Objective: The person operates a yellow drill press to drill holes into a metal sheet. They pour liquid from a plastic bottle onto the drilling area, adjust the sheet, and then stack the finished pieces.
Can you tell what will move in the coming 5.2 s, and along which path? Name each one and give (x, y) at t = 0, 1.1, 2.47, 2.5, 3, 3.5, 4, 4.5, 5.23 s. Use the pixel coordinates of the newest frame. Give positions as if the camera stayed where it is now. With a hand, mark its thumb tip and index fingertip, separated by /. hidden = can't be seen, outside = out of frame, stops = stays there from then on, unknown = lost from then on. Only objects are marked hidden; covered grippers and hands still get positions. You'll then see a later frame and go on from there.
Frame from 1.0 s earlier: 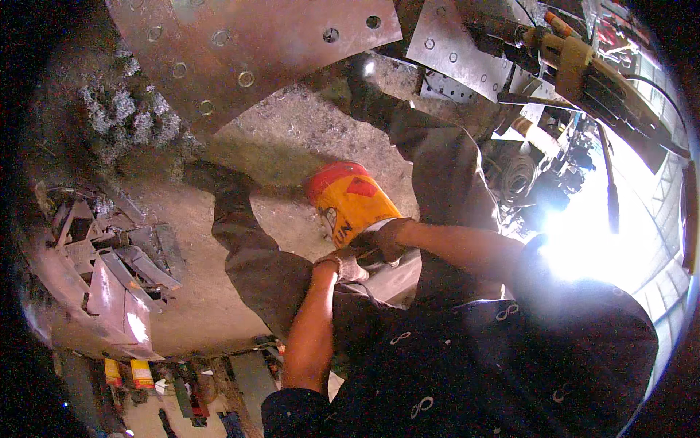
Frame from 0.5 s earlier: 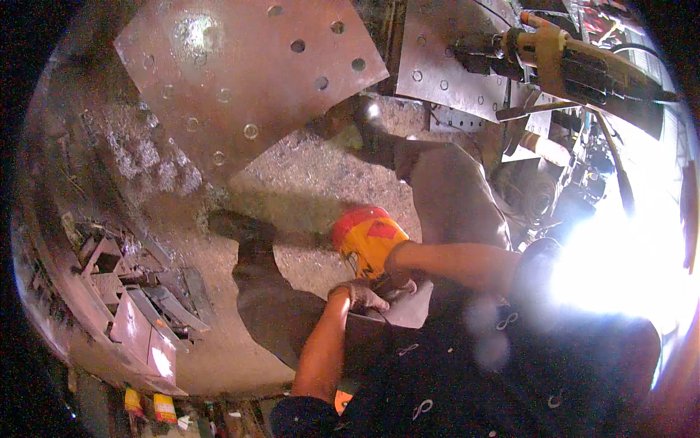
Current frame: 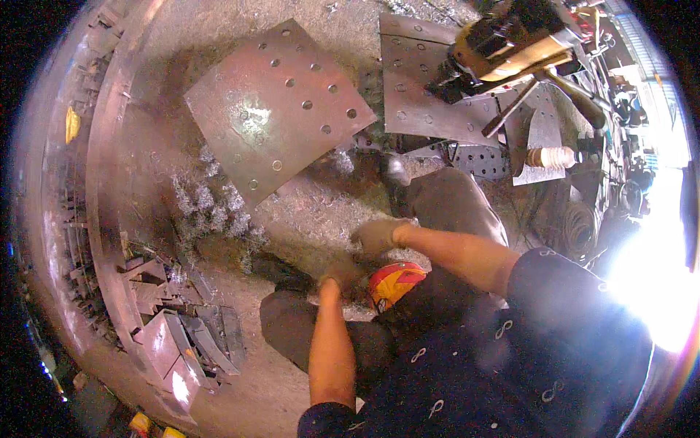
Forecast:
steel I-beam section with drilled holes: (276, 109) (273, 122) (320, 243) (324, 240) (301, 210) (317, 196) (323, 194) (331, 201) (318, 205)
left hand: (357, 270)/(345, 270) (233, 197)/(231, 186) (317, 292)/(303, 278) (321, 291)/(307, 277) (286, 286)/(276, 279) (214, 228)/(214, 237) (238, 235)/(229, 242) (216, 215)/(225, 218) (200, 219)/(215, 221)
right hand: (363, 259)/(361, 247) (340, 126)/(346, 126) (391, 243)/(399, 242) (393, 242)/(402, 241) (390, 205)/(399, 201) (363, 131)/(371, 125) (349, 110)/(347, 109) (357, 113)/(357, 115) (323, 110)/(331, 108)

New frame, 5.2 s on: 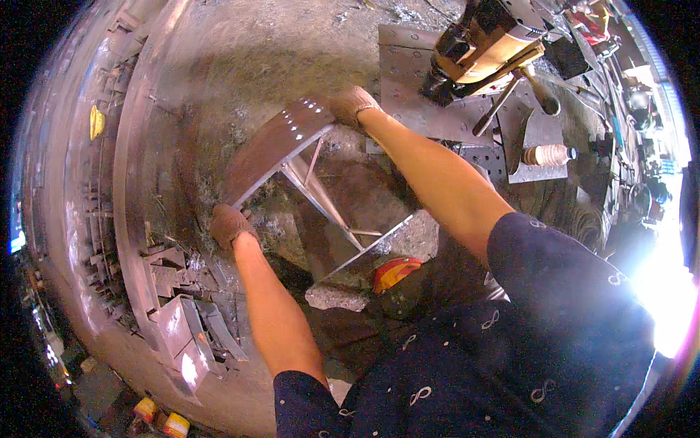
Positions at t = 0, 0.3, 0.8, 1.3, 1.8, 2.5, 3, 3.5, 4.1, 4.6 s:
steel I-beam section with drilled holes: (315, 192) (314, 199) (312, 171) (312, 171) (312, 171) (279, 150) (258, 128) (298, 170) (332, 211) (317, 195)
left hand: (221, 205)/(233, 207) (221, 197)/(235, 196) (216, 218)/(228, 219) (345, 259)/(338, 258) (366, 276)/(354, 274) (328, 219)/(297, 202) (305, 177)/(291, 177) (336, 231)/(328, 229) (367, 280)/(362, 274) (368, 285)/(358, 272)
right hand: (328, 113)/(337, 111) (334, 117)/(340, 111) (343, 126)/(352, 132) (374, 245)/(377, 238) (384, 254)/(385, 240) (320, 181)/(323, 165) (280, 148)/(291, 145) (331, 205)/(345, 201) (360, 257)/(369, 254) (352, 246)/(365, 247)

